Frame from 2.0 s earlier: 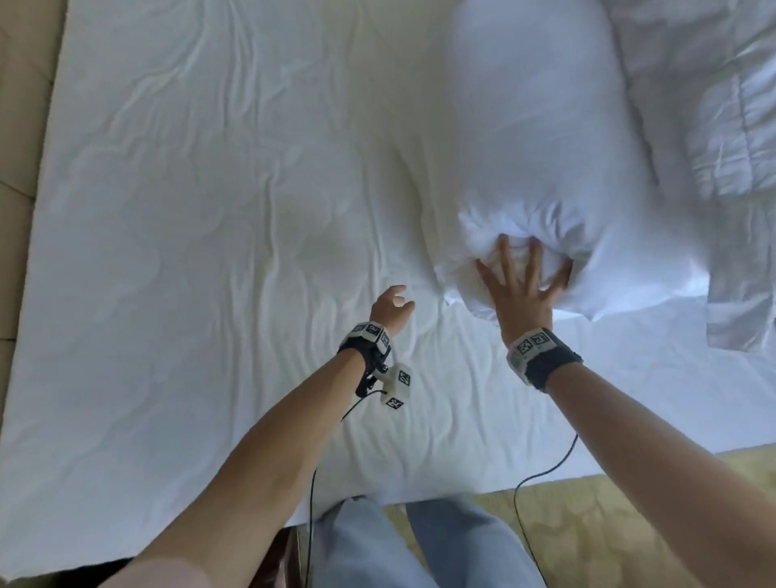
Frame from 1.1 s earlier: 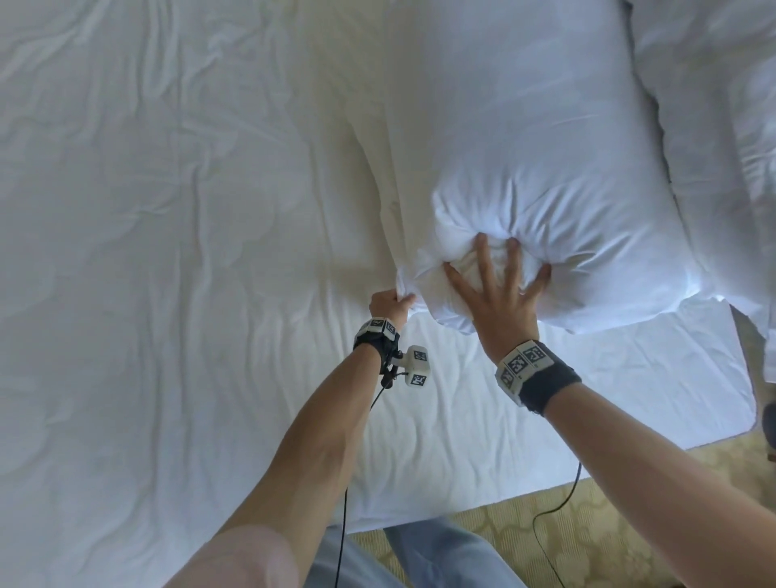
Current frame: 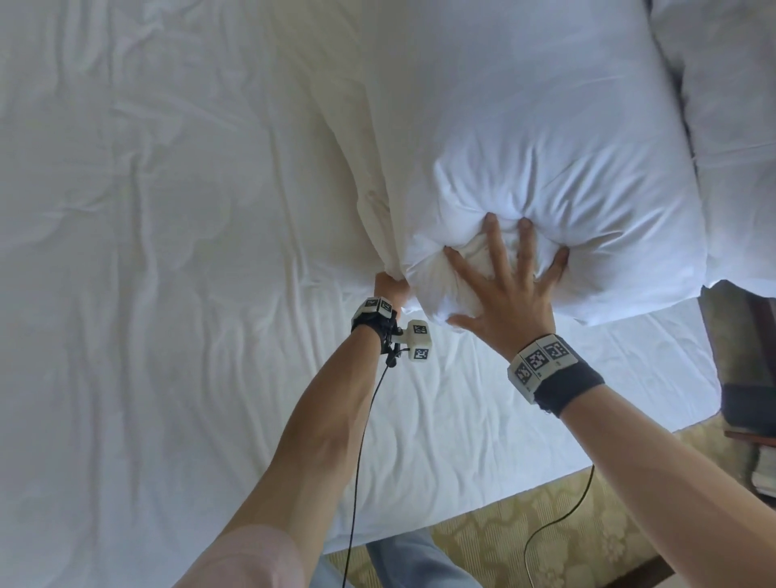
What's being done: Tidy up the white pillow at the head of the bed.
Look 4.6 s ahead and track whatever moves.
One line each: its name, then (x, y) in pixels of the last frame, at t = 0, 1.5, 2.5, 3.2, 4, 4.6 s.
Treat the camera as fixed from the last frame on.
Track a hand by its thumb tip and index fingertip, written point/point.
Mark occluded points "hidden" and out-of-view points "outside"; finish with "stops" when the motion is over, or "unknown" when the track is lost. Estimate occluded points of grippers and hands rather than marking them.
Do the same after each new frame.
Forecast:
white pillow: (533, 139) (347, 269) (260, 490) stops
white pillow: (730, 133) (730, 133) (444, 356) (346, 293) (56, 355) (235, 150)
left hand: (402, 285)/(400, 287) (93, 559)/(109, 547) unknown
right hand: (454, 323)/(456, 246) outside outside outside/(610, 537) unknown

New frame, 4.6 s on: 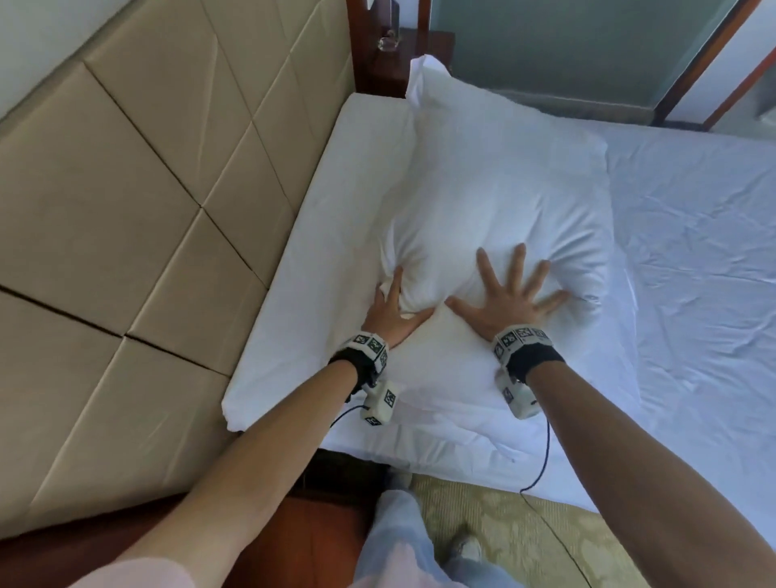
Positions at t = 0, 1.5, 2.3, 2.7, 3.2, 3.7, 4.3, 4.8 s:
white pillow: (455, 370) (455, 370) (406, 279) (398, 277) (395, 282) (397, 267) (400, 263) (414, 303)
white pillow: (503, 206) (457, 263) (444, 286) (446, 283) (461, 283) (439, 279) (434, 278) (326, 248)
left hand: (439, 308)/(401, 265) (325, 313)/(365, 340) (363, 373)/(369, 383) (356, 374)/(353, 374) (364, 377)/(360, 381) (351, 358)/(360, 373) (362, 371)/(353, 359) unknown
right hand: (448, 299)/(484, 253) (342, 402)/(350, 326) (393, 362)/(368, 329) (392, 365)/(368, 324) (393, 371)/(374, 315) (386, 362)/(366, 309) (397, 347)/(372, 317) (232, 318)/(215, 301)

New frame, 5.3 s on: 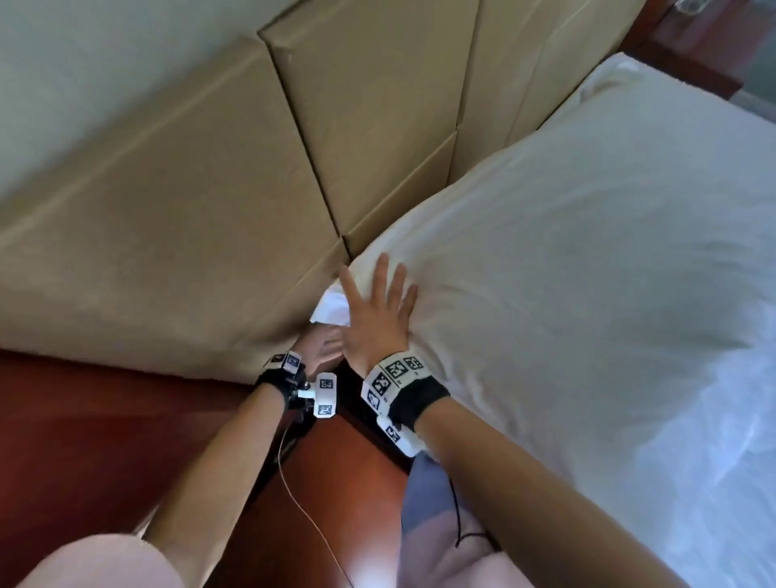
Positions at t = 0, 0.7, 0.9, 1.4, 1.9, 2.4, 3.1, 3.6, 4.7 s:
white pillow: (715, 467) (715, 467) (715, 467) (659, 432) (613, 532) (637, 524) (637, 524) (637, 524) (641, 452)
white pillow: (582, 279) (631, 300) (624, 284) (644, 255) outside (733, 432) (648, 391) (638, 363) (688, 277)
left hand: (342, 325)/(351, 329) outside outside outside outside outside (682, 226)/(653, 152) (651, 353)/(666, 248) (739, 425)/(735, 412)
right hand: (333, 333)/(345, 266) (716, 454)/(767, 410) (747, 450)/outside (729, 436)/(727, 451) (763, 484)/(748, 457) outside outside (691, 329)/(701, 269) (700, 442)/(650, 434)

